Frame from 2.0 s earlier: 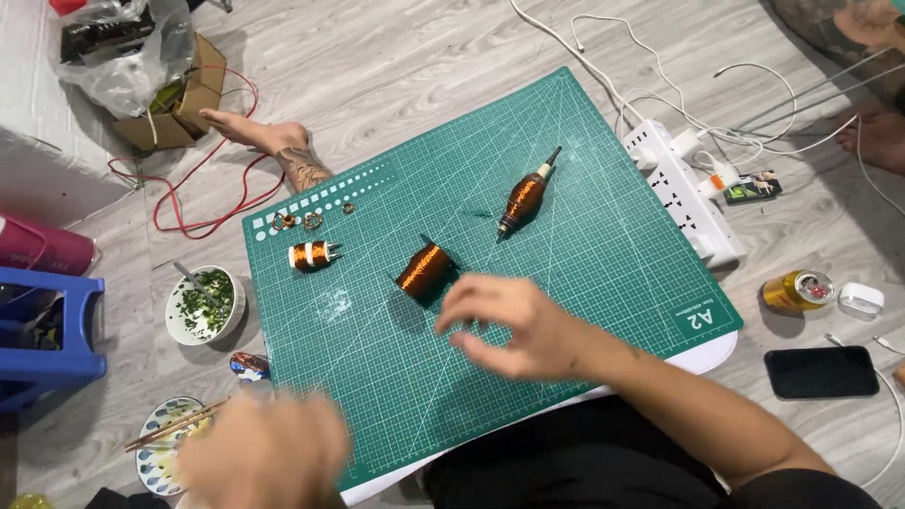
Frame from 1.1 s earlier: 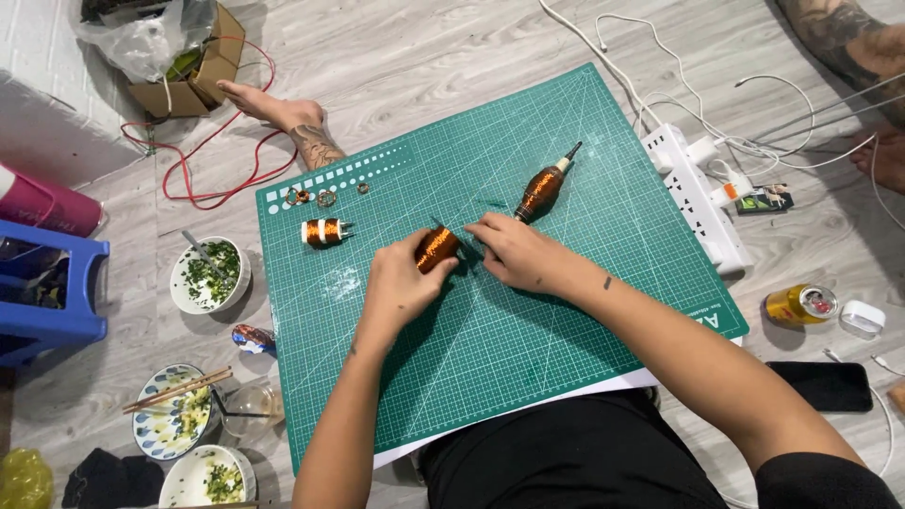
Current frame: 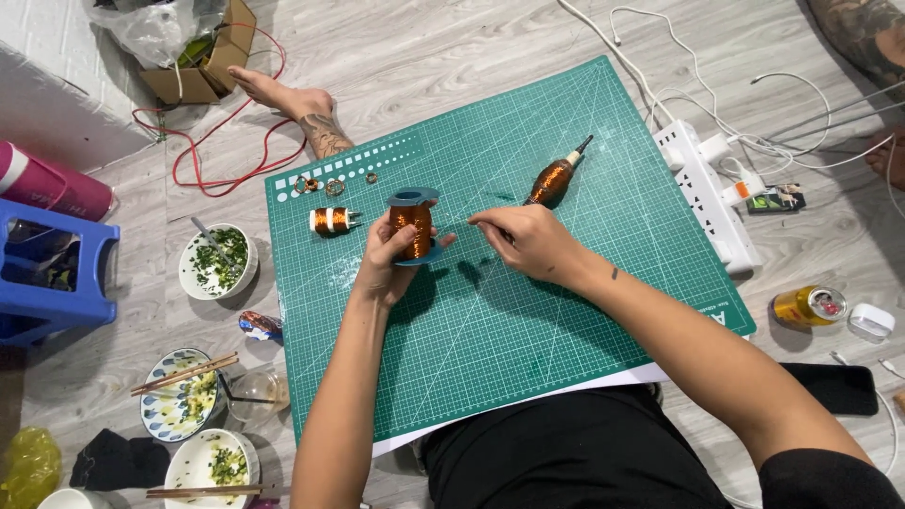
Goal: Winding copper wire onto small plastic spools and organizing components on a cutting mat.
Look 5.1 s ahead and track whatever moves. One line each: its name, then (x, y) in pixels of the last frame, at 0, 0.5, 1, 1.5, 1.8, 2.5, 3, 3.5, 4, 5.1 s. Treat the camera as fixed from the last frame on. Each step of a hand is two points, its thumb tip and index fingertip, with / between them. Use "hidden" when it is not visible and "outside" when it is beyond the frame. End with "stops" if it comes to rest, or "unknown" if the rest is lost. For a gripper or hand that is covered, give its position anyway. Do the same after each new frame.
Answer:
large blue spool of copper wire: (412, 228) (412, 226) (417, 228) (419, 231) (422, 231) (421, 234) (414, 234) (428, 235) stops
left hand: (412, 223)/(425, 203) (412, 216)/(420, 204) (425, 220)/(424, 205) (433, 222)/(428, 209) (436, 223)/(435, 213) (437, 226)/(434, 211) (447, 233)/(430, 215) (462, 239)/(444, 225) (459, 238)/(443, 221) (468, 241)/(457, 227)

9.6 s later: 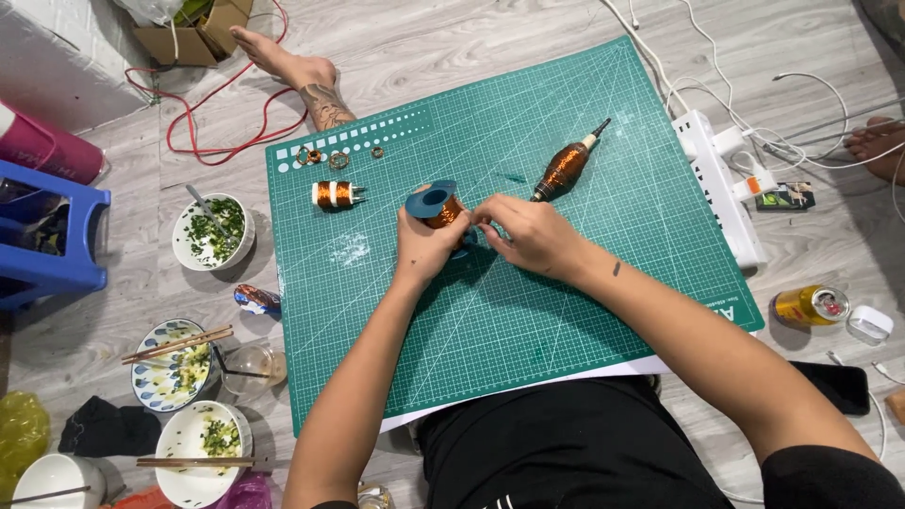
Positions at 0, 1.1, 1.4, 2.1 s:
large blue spool of copper wire: (440, 213) (446, 217) (440, 217) (465, 220)
left hand: (472, 216)/(463, 207) (473, 225)/(461, 215) (462, 227)/(450, 218) (462, 240)/(452, 196)
right hand: (486, 222)/(477, 216) (497, 225)/(482, 210) (489, 235)/(472, 227) (491, 241)/(471, 240)

